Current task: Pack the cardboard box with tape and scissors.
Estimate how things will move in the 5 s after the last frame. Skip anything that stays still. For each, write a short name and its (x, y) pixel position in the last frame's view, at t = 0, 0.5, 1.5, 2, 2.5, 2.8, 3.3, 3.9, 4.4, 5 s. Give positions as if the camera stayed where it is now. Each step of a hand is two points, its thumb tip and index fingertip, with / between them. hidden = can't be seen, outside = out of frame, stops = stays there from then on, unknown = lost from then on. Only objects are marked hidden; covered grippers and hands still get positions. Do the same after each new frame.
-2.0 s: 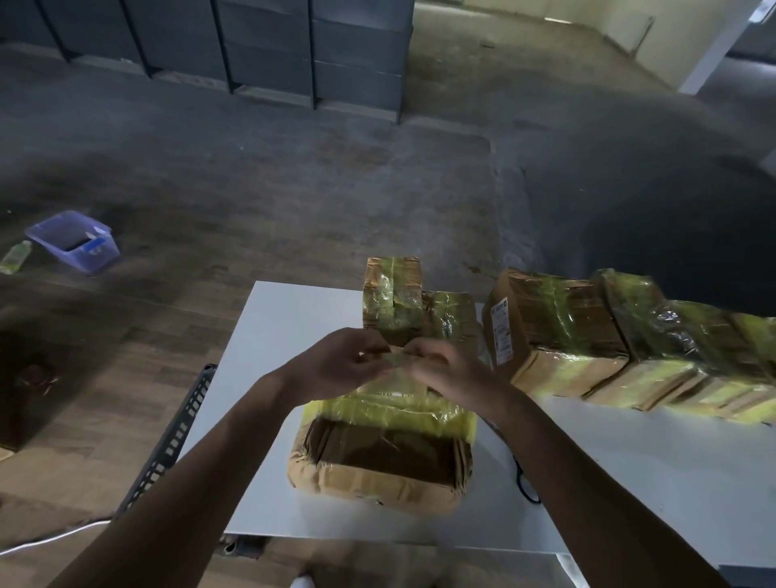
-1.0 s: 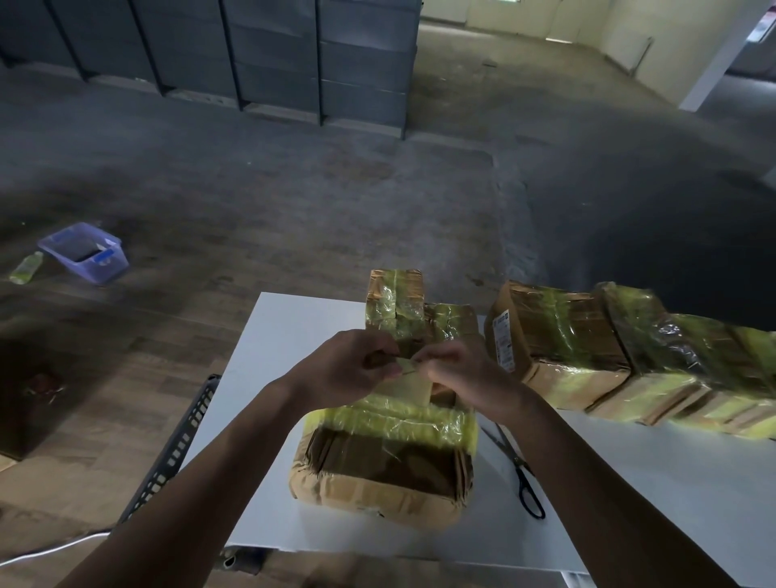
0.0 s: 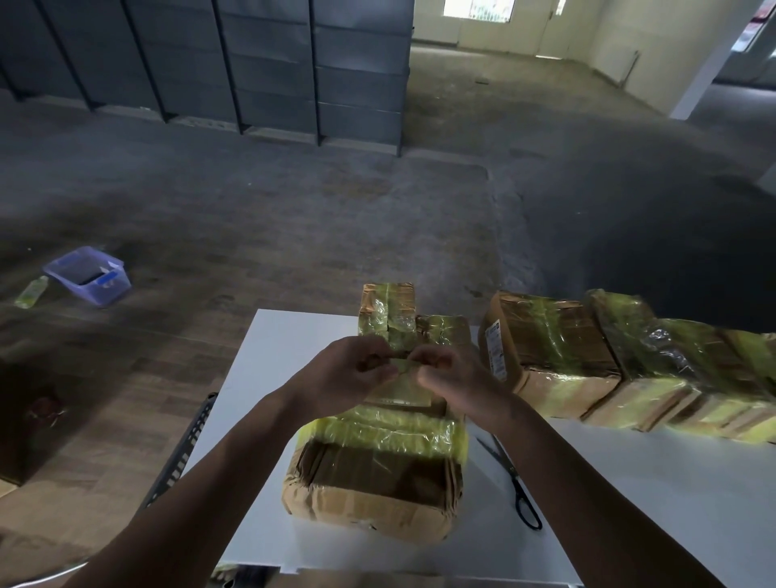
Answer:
roll of yellowish clear packing tape: (406, 381) (410, 377) (419, 375) (424, 361) (429, 415) (414, 384) stops
left hand: (393, 366)/(392, 369) (396, 367)/(389, 374) (403, 378)/(396, 374) (407, 351)/(410, 365) (416, 408)/(411, 404) (396, 383)/(398, 389) (402, 377)/(404, 384) (397, 375)/(404, 379) (392, 375)/(404, 381) (416, 384)/(413, 376)
right hand: (411, 374)/(400, 377) (421, 357)/(414, 362) (431, 357)/(426, 367) (436, 336)/(420, 331) (419, 380)/(404, 382) (408, 351)/(414, 378) (414, 341)/(421, 371) (417, 336)/(430, 370) (419, 338)/(432, 371) (424, 332)/(430, 365)

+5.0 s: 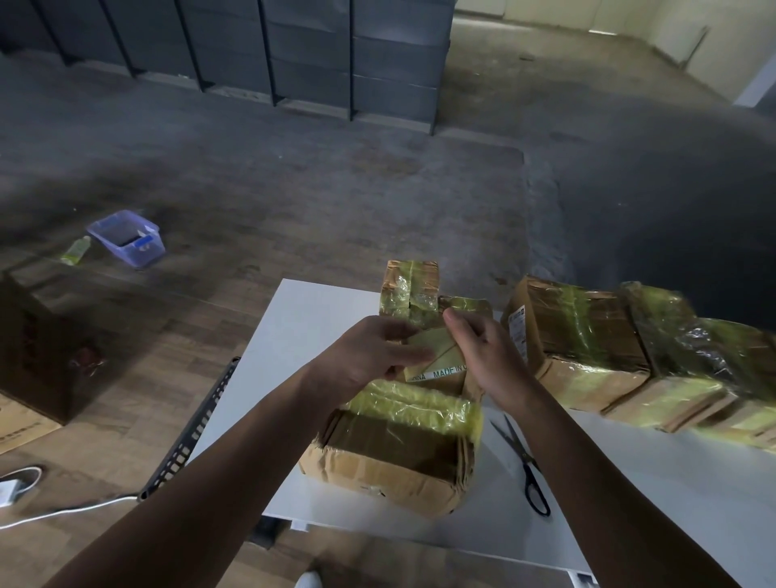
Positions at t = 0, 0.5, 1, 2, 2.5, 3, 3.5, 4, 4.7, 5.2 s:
roll of yellowish clear packing tape: (435, 355) (435, 349) (435, 346) (446, 350) (443, 340) (439, 335) (438, 333) (428, 332) (426, 315) (485, 351)
left hand: (436, 358)/(433, 351) (424, 355)/(430, 347) (424, 356)/(429, 349) (441, 336)/(438, 338) (444, 340)/(439, 329) (429, 349)/(434, 335) (429, 339)/(435, 327) (416, 339)/(428, 327) (442, 311)/(422, 323) (478, 340)/(476, 350)
right hand: (447, 308)/(451, 343) (439, 307)/(445, 344) (437, 302)/(445, 338) (445, 295)/(444, 334) (445, 285)/(449, 324) (435, 287)/(453, 326) (434, 281)/(450, 320) (421, 279)/(433, 317) (438, 322)/(434, 317) (490, 326)/(484, 334)

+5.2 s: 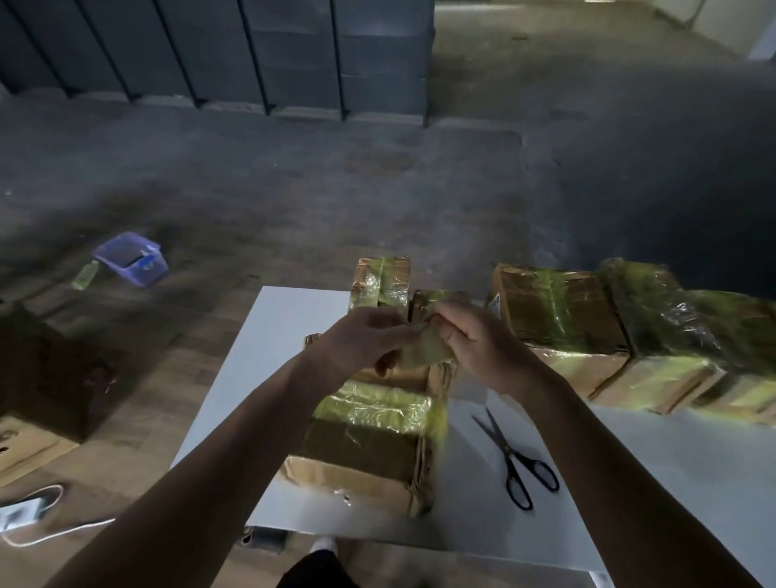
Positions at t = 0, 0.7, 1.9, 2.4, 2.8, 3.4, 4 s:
roll of yellowish clear packing tape: (426, 344) (425, 330) (420, 321) (418, 318) (418, 321) stops
left hand: (417, 334)/(414, 344) (409, 316)/(398, 335) (407, 301)/(406, 324) (403, 296)/(397, 321) (404, 304)/(399, 325) (415, 303)/(405, 326) (401, 309)/(403, 330)
right hand: (430, 318)/(427, 327) (428, 301)/(419, 309) (425, 292)/(416, 300) (424, 286)/(422, 302) (425, 289)/(419, 297) (428, 291)/(420, 301) (428, 294)/(421, 305)

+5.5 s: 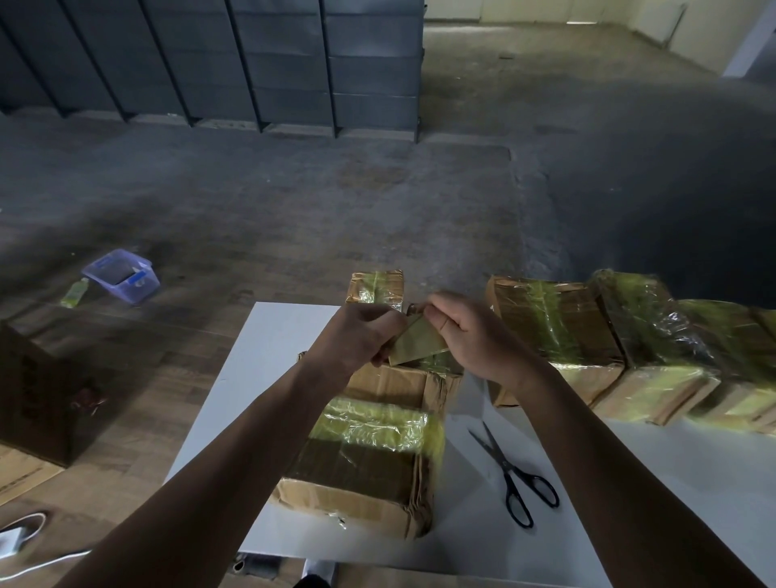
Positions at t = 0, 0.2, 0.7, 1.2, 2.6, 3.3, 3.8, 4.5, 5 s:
roll of yellowish clear packing tape: (416, 339) (414, 339) (415, 340) (418, 341) (417, 341) (416, 337) (380, 269) (334, 129) (416, 141)
left hand: (398, 318)/(394, 342) (399, 317)/(393, 341) (397, 320)/(396, 341) (405, 322)/(408, 341) (400, 323)/(403, 341) (405, 314)/(400, 335) (369, 243)/(371, 265) (318, 147)/(334, 68) (425, 167)/(431, 79)
right hand: (424, 307)/(419, 319) (422, 306)/(416, 317) (420, 308)/(416, 321) (425, 310)/(417, 322) (422, 311)/(416, 324) (424, 304)/(418, 317) (402, 239)/(384, 242) (378, 113)/(359, 119) (450, 141)/(443, 162)

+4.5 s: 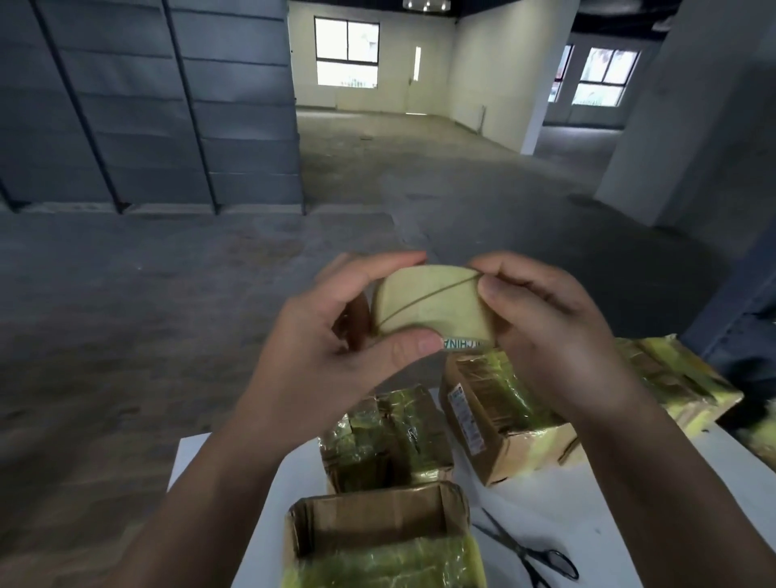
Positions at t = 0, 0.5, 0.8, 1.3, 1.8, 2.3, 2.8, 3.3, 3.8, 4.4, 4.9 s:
roll of yellowish clear packing tape: (434, 308) (505, 305) (514, 310) (488, 321) (479, 335) (473, 348) (464, 351) (460, 354) (445, 362) (410, 357) (408, 358)
left hand: (445, 339)/(434, 253) (539, 338)/(520, 255) (539, 325)/(534, 261) (505, 335)/(504, 276) (494, 343)/(487, 296) (483, 357)/(478, 310) (475, 361)/(469, 314) (463, 362)/(461, 317) (473, 383)/(429, 327) (373, 348)/(388, 348) (444, 373)/(400, 349)
right hand: (471, 285)/(451, 292) (525, 297)/(525, 318) (541, 309)/(518, 321) (513, 320)/(483, 326) (487, 329)/(476, 335) (493, 349)/(467, 352) (480, 348)/(466, 356) (482, 355)/(454, 351) (442, 351)/(436, 339) (445, 352)/(424, 320) (414, 397)/(409, 324)

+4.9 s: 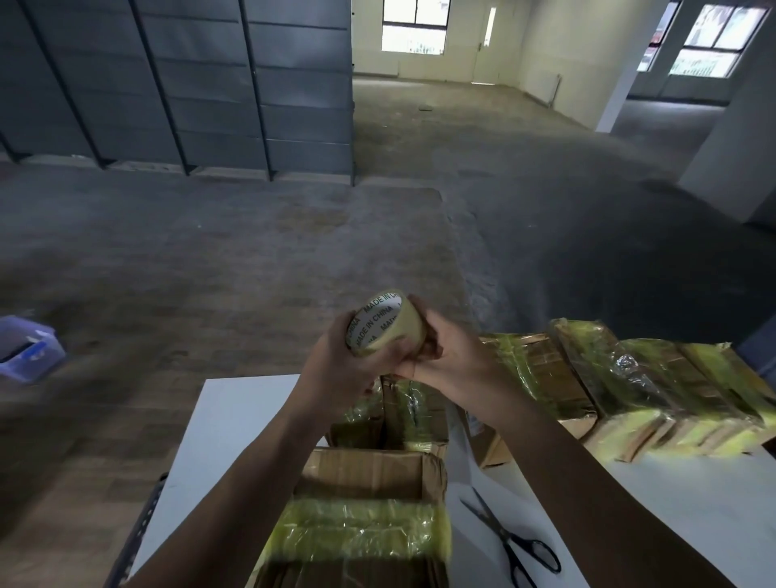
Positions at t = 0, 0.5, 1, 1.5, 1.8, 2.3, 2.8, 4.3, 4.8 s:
roll of yellowish clear packing tape: (387, 326) (391, 333) (401, 331) (400, 336) (395, 342) (394, 341) (393, 347) stops
left hand: (414, 344)/(384, 317) (395, 344)/(381, 327) (383, 340)/(369, 317) (379, 348)/(382, 360) (383, 338)/(381, 357) (385, 344)/(386, 359) (398, 344)/(387, 362) (384, 357)/(385, 365) (392, 355)/(388, 363)
right hand: (383, 364)/(399, 295) (402, 361)/(397, 314) (424, 340)/(405, 328) (435, 320)/(419, 354) (425, 313)/(405, 284) (399, 325)/(385, 303) (393, 329)/(388, 321) (394, 331)/(395, 329) (393, 328)/(394, 327)

